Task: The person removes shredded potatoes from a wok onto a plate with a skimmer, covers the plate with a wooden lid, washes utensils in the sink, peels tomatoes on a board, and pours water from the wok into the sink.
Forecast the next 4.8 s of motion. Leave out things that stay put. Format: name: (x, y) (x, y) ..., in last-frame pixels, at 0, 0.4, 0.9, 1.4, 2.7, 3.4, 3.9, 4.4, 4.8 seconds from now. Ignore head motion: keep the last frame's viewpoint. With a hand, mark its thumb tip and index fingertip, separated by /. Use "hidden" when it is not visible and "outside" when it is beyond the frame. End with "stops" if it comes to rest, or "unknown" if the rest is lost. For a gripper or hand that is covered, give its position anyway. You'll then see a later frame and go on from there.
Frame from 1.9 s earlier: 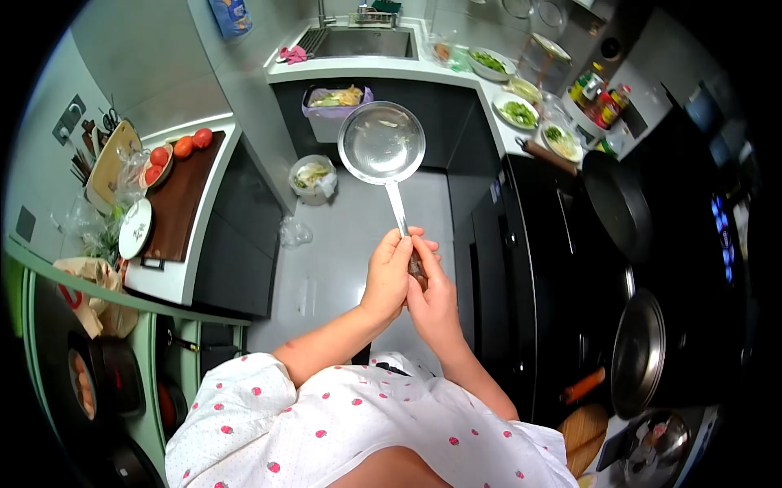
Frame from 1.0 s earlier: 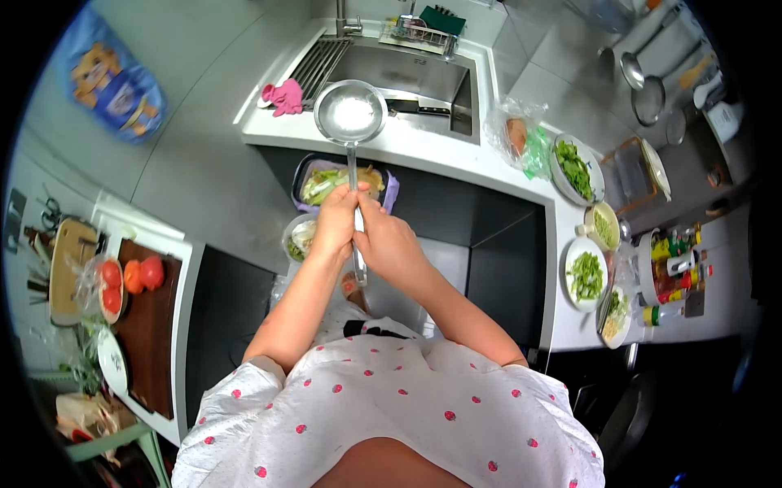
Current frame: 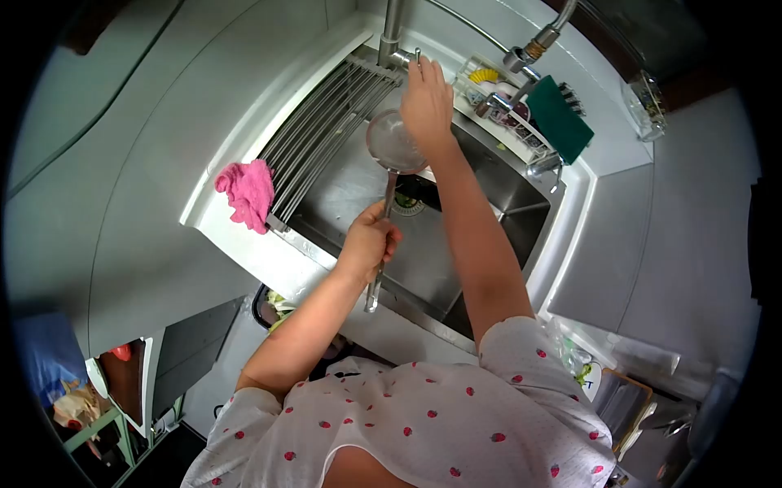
steel mesh skimmer: (396, 151) (406, 146) (444, 169) (439, 165) (451, 163) (387, 198) (408, 214) (433, 233) (394, 192)
black-handled cleaver: (419, 190) (419, 190) (419, 190) (419, 190) (419, 190) (422, 178) (431, 179) (423, 173) (415, 181)
left hand: (389, 223)/(396, 204) (396, 207)/(400, 191) (421, 211)/(428, 209) (405, 215)/(404, 212) (448, 181)/(456, 184) (401, 216)/(408, 216) (441, 188)/(450, 189) (425, 192)/(435, 197) (415, 203)/(427, 214)
right hand: (413, 85)/(414, 65) (416, 74)/(420, 63) (457, 126)/(450, 125) (481, 147)/(475, 142) (491, 157)/(483, 161) (443, 219)/(451, 212) (446, 198)/(457, 200) (426, 72)/(426, 73) (409, 79)/(407, 77)

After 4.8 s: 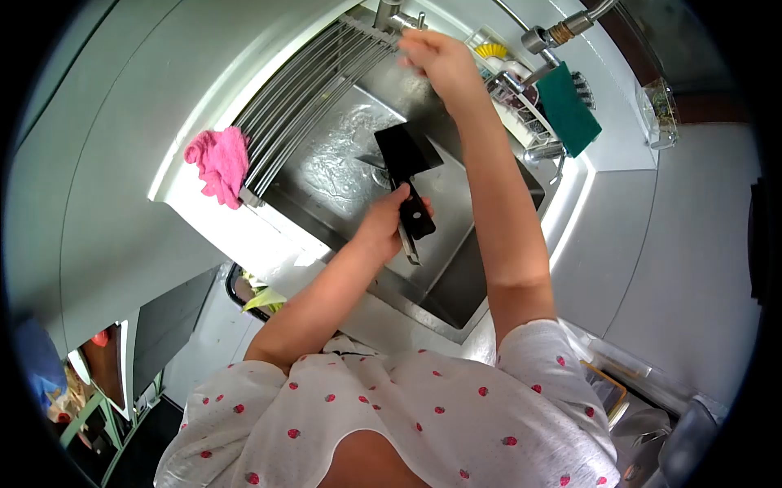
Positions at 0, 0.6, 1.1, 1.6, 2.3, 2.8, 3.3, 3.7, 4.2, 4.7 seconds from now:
steel mesh skimmer: (381, 170) (377, 210) (306, 280) (171, 364) (85, 433) (83, 424) (92, 444) outside outside outside
black-handled cleaver: (408, 162) (409, 250) (287, 379) (245, 432) (106, 403) (100, 376) (97, 383) stops
left hand: (404, 183)/(416, 196) (410, 283)/(415, 279) (344, 338)/(358, 341) (215, 408)/(227, 403) (120, 449)/(124, 446) (110, 437)/(114, 436) (115, 451)/(115, 448) outside outside outside
right hand: (411, 47)/(407, 44) (399, 307)/(427, 279) (354, 397)/(359, 370) (352, 453)/(347, 419) (143, 417)/(133, 402) (124, 388)/(117, 376) (165, 446)/(156, 435) outside outside unknown

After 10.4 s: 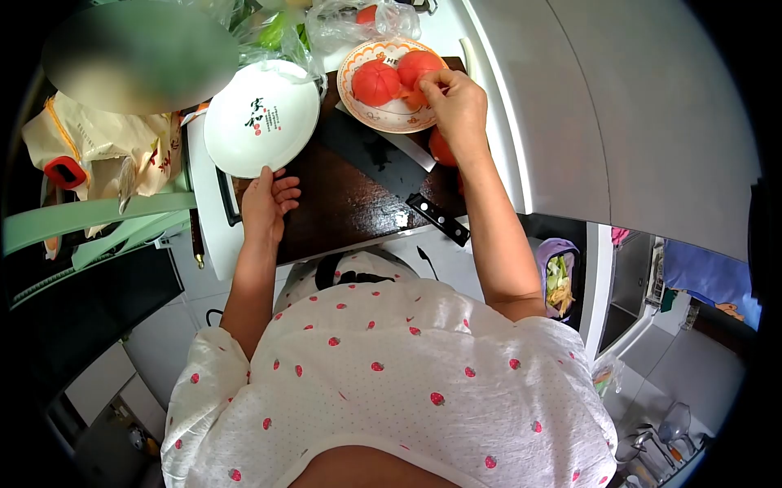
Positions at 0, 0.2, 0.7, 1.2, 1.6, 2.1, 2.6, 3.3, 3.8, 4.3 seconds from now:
black wok with wooden handle: hidden hidden outside outside outside outside outside outside outside (571, 429)
left hand: (265, 166)/(283, 171) (281, 168)/(303, 176) (471, 262)/(466, 278) (501, 467)/(492, 467) outside outside outside outside outside outside
right hand: (424, 85)/(428, 86) (434, 90)/(439, 91) (501, 311)/(501, 314) (470, 472)/(470, 466) outside outside outside outside outside outside

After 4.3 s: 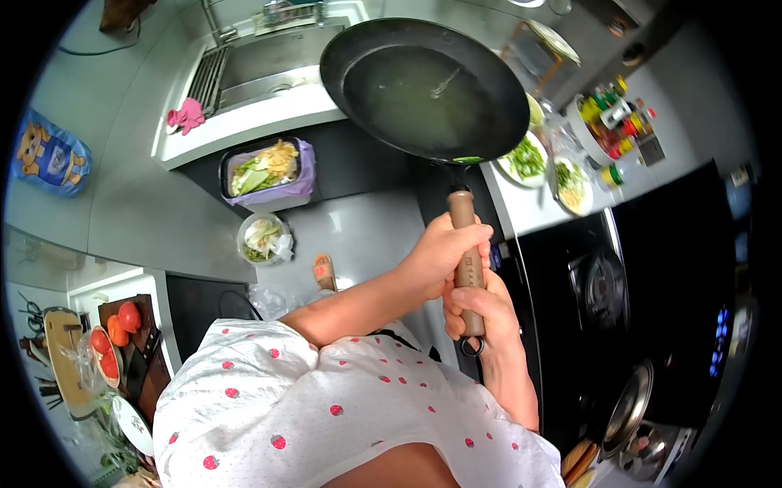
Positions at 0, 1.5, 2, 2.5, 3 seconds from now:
black wok with wooden handle: (425, 94) (313, 39) (300, 48) (272, 69) (267, 81)
left hand: (489, 228)/(480, 232) (336, 28)/(339, 30) (316, 35)/(318, 38) (280, 62)/(284, 66) (274, 71)/(277, 74)
right hand: (460, 291)/(455, 290) (335, 44)/(339, 47) (302, 44)/(308, 51) (266, 60)/(271, 74) (266, 33)/(265, 36)

